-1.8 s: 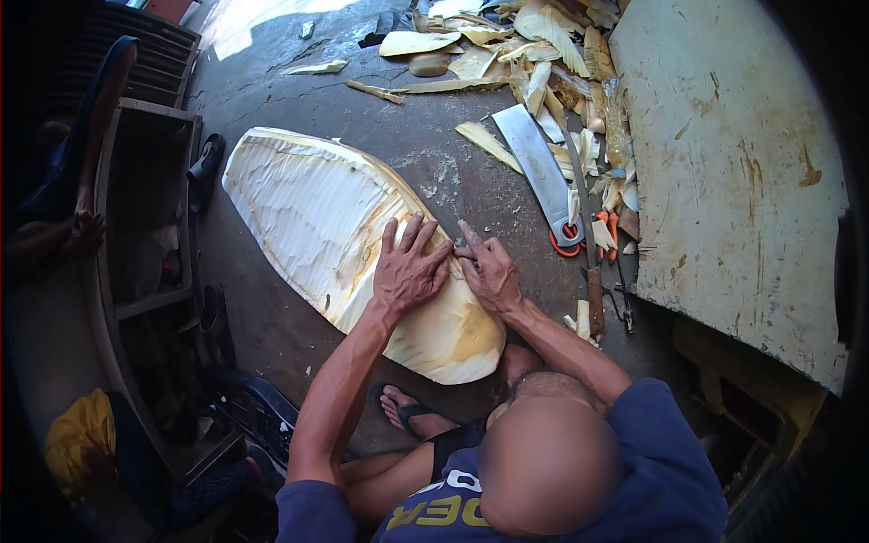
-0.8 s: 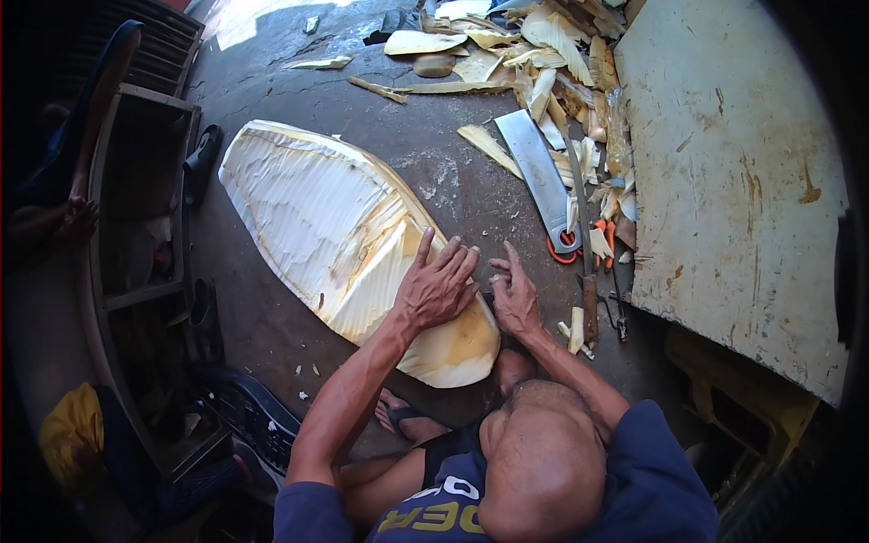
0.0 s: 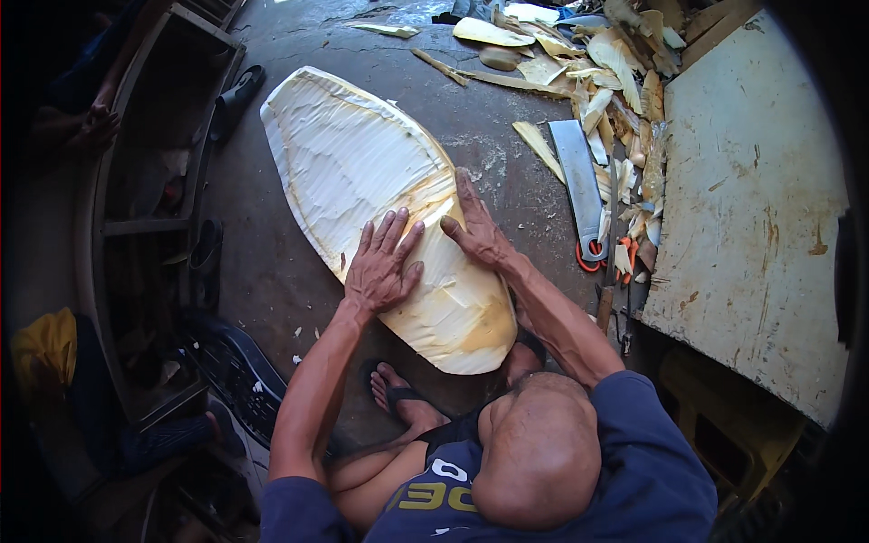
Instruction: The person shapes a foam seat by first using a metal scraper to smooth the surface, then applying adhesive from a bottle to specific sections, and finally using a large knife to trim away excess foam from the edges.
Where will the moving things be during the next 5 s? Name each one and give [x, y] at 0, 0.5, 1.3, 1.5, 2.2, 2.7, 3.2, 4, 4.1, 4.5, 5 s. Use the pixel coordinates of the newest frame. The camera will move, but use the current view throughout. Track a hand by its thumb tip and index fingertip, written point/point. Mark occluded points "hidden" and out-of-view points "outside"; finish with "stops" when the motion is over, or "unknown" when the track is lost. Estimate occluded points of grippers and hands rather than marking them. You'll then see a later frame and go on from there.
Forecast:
pale yellow foam seat: [388, 210] [385, 211] [381, 217] [377, 223] [351, 143] [359, 127] [386, 123] [391, 122] [391, 122] [385, 126] [376, 131]
long knife with wooden handle: [611, 251] [611, 251] [611, 251] [611, 251] [611, 251] [632, 222] [461, 146] [458, 161] [444, 130] [432, 127] [439, 167]
left hand: [419, 266]/[420, 223] [420, 268]/[421, 226] [349, 256]/[343, 250] [301, 249]/[297, 248] [372, 209]/[355, 164] [406, 176]/[389, 152] [391, 157]/[378, 137] unknown
right hand: [464, 198]/[481, 162] [442, 222]/[466, 178] [469, 300]/[477, 313] [461, 337]/[457, 317] [625, 248]/[652, 226] [582, 314]/[599, 286] [495, 227]/[504, 188] [489, 242]/[496, 203] [478, 217]/[485, 179] [483, 229]/[489, 191] [480, 238]/[487, 201]

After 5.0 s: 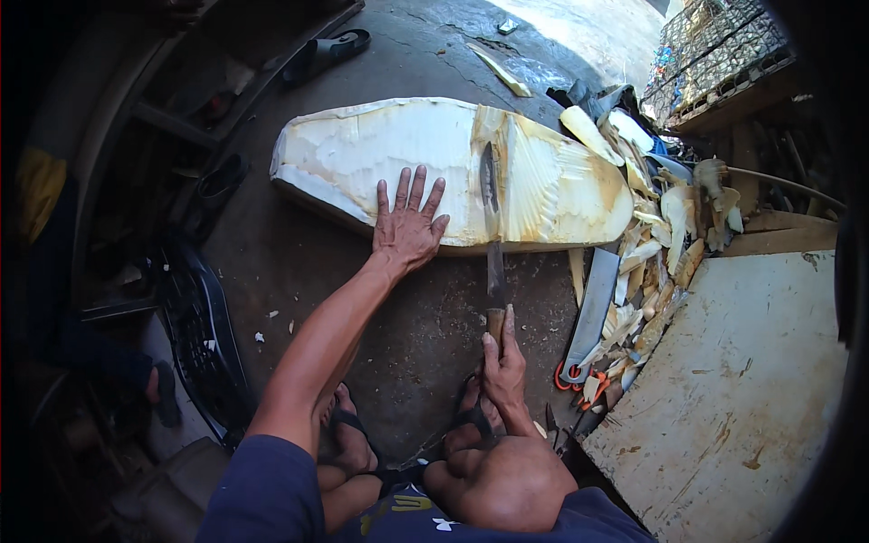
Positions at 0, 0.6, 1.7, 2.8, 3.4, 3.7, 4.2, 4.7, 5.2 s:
pale yellow foam seat: [454, 174] [452, 174] [467, 169] [397, 253] [394, 256] [394, 281] [371, 274] [380, 275] [399, 232]
long knife with wooden handle: [494, 247] [489, 264] [705, 304] [662, 299] stops
left hand: [447, 218]/[442, 180] [451, 217]/[445, 179] [439, 197]/[435, 165] [365, 266]/[368, 224] [431, 314]/[451, 282] [409, 375]/[430, 349] [410, 375]/[433, 354] [327, 316]/[305, 299] [328, 243]/[330, 233]
right hand: [492, 324]/[514, 293] [487, 338]/[510, 308] [616, 355]/[653, 346] [571, 294]/[609, 274] [516, 288]/[552, 267] [506, 303]/[517, 279] [444, 245]/[449, 224] [435, 207]/[430, 197] [478, 209]/[488, 203]

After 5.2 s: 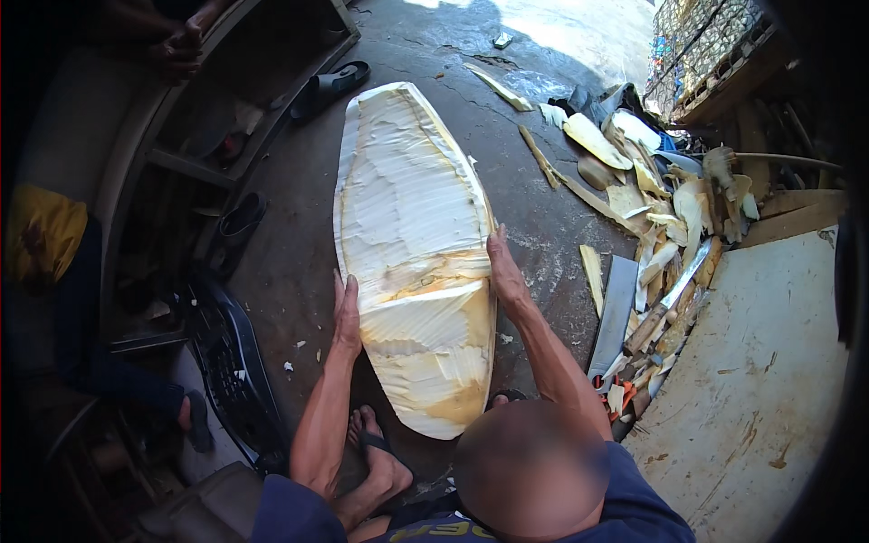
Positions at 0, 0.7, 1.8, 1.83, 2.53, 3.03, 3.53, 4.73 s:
pale yellow foam seat: [415, 261] [420, 260] [386, 358] [384, 361] [436, 376] [431, 365] [438, 365] [424, 358]
flat metal scraper with a hole: [614, 318] [614, 318] [657, 306] [656, 301] [547, 291] [527, 301] [576, 259] [546, 254]
left hand: [348, 276]/[351, 266] [374, 285]/[353, 274] [291, 393]/[304, 395] [293, 403]/[301, 405] [405, 482]/[395, 462] [389, 475]/[381, 457] [388, 477]/[382, 458] [375, 473]/[370, 473]
right hand: [488, 232]/[500, 225] [478, 260]/[502, 241] [655, 292]/[662, 274] [655, 291]/[660, 273] [545, 275]/[494, 249] [530, 293]/[486, 261] [557, 250]/[535, 214] [520, 247]/[496, 212]

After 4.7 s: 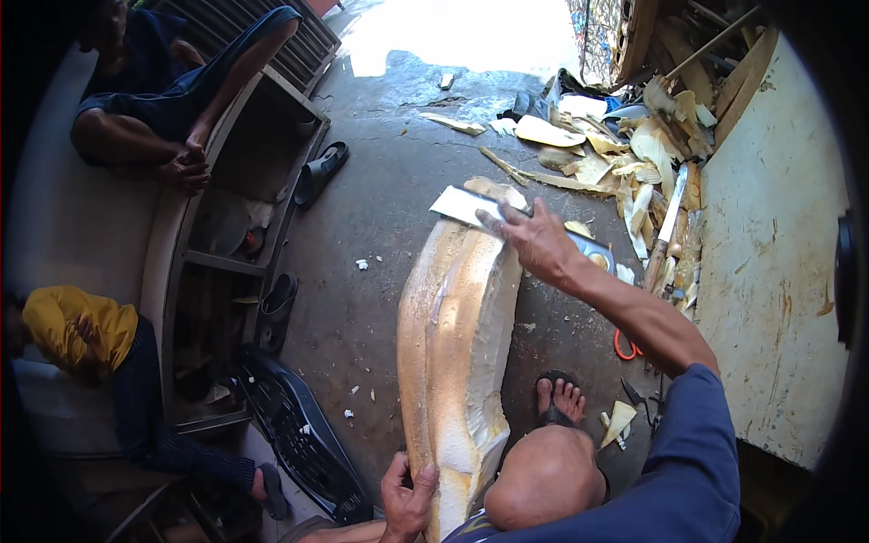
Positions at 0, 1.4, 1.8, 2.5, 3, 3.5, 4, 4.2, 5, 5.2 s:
pale yellow foam seat: [456, 353] [465, 375] [438, 377] [438, 377] [449, 359] [442, 365] [449, 344] [447, 358] [446, 367] [445, 371]
flat metal scraper with a hole: [524, 228] [512, 194] [481, 172] [437, 198] [454, 194] [440, 198] [439, 226] [469, 185] [414, 280] [454, 195]
left hand: [432, 464]/[429, 469] [446, 451]/[436, 430] outside [275, 473]/[249, 447] [449, 426]/[382, 372] [437, 425]/[370, 381] [444, 413]/[378, 375] [444, 421]/[380, 374] [435, 421]/[370, 386] [434, 422]/[373, 387]
right hand: [510, 236]/[480, 215] [531, 214]/[493, 197] [495, 199]/[463, 186] [467, 209]/[437, 203] [484, 205]/[437, 204] [468, 214]/[428, 209] [472, 227]/[436, 218] [485, 204]/[453, 198] [456, 273]/[408, 281] [477, 217]/[443, 205]

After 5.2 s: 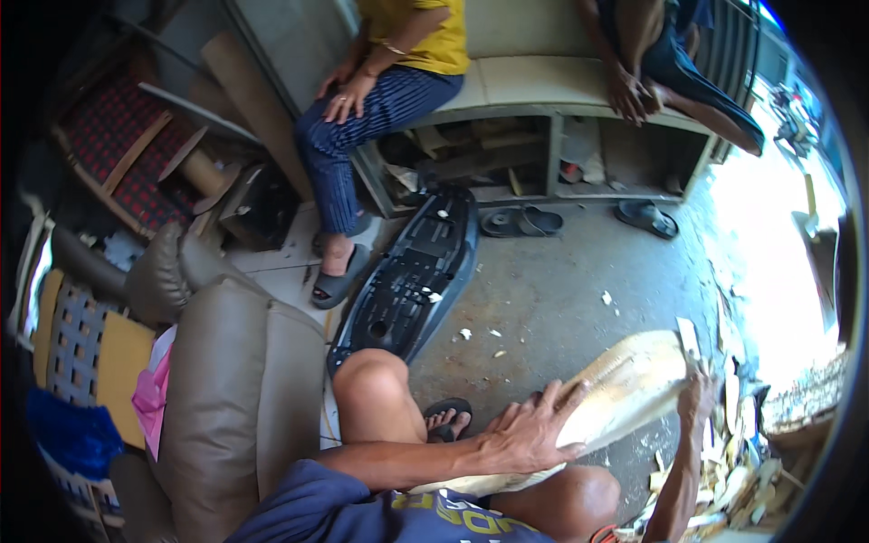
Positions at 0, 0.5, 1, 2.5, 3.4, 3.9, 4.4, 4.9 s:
pale yellow foam seat: [576, 418] [575, 405] [586, 399] [576, 395] [576, 391] [580, 406] [575, 407] [571, 404]
flat metal scraper with a hole: [694, 360] [661, 383] [679, 384] [656, 377] [640, 386] [658, 386] [617, 397] [611, 388]
left hand: [575, 444]/[580, 381] [559, 442]/[563, 373] [559, 441]/[571, 374] [550, 427]/[555, 363] [505, 473]/[500, 389] [502, 490]/[506, 420] [499, 480]/[494, 421] [501, 478]/[492, 418]
right hand: [684, 383]/[683, 354] [661, 387]/[654, 353] [672, 375]/[677, 347] [648, 378]/[646, 345] [626, 389]/[625, 352] [630, 397]/[624, 361] [600, 404]/[582, 375] [604, 394]/[585, 361]

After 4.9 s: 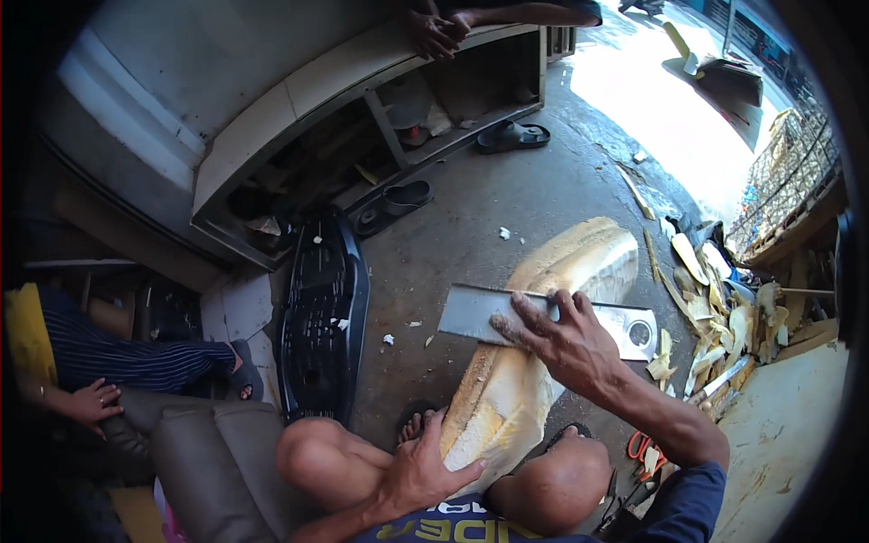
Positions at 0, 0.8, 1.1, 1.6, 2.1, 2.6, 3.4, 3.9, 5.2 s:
pale yellow foam seat: [527, 350] [530, 372] [527, 365] [523, 354] [530, 353] [525, 347] [532, 350] [537, 348] [528, 359]
flat metal scraper with a hole: [549, 323] [592, 269] [586, 287] [557, 336] [599, 273] [536, 330] [574, 297] [620, 265] [563, 261]
left hand: [484, 459]/[447, 406] [513, 465]/[472, 403] [499, 458]/[468, 399] [477, 455]/[444, 403] [473, 458]/[445, 406] [470, 455]/[441, 401] [481, 459]/[448, 405] [489, 457]/[456, 404] [517, 451]/[476, 394]
right hand: [545, 331]/[506, 310] [619, 294]/[589, 270] [613, 300]/[576, 282] [550, 344]/[513, 324] [577, 279]/[558, 256] [509, 355]/[471, 343] [559, 299]/[528, 285] [598, 289]/[557, 269] [588, 297]/[548, 280]

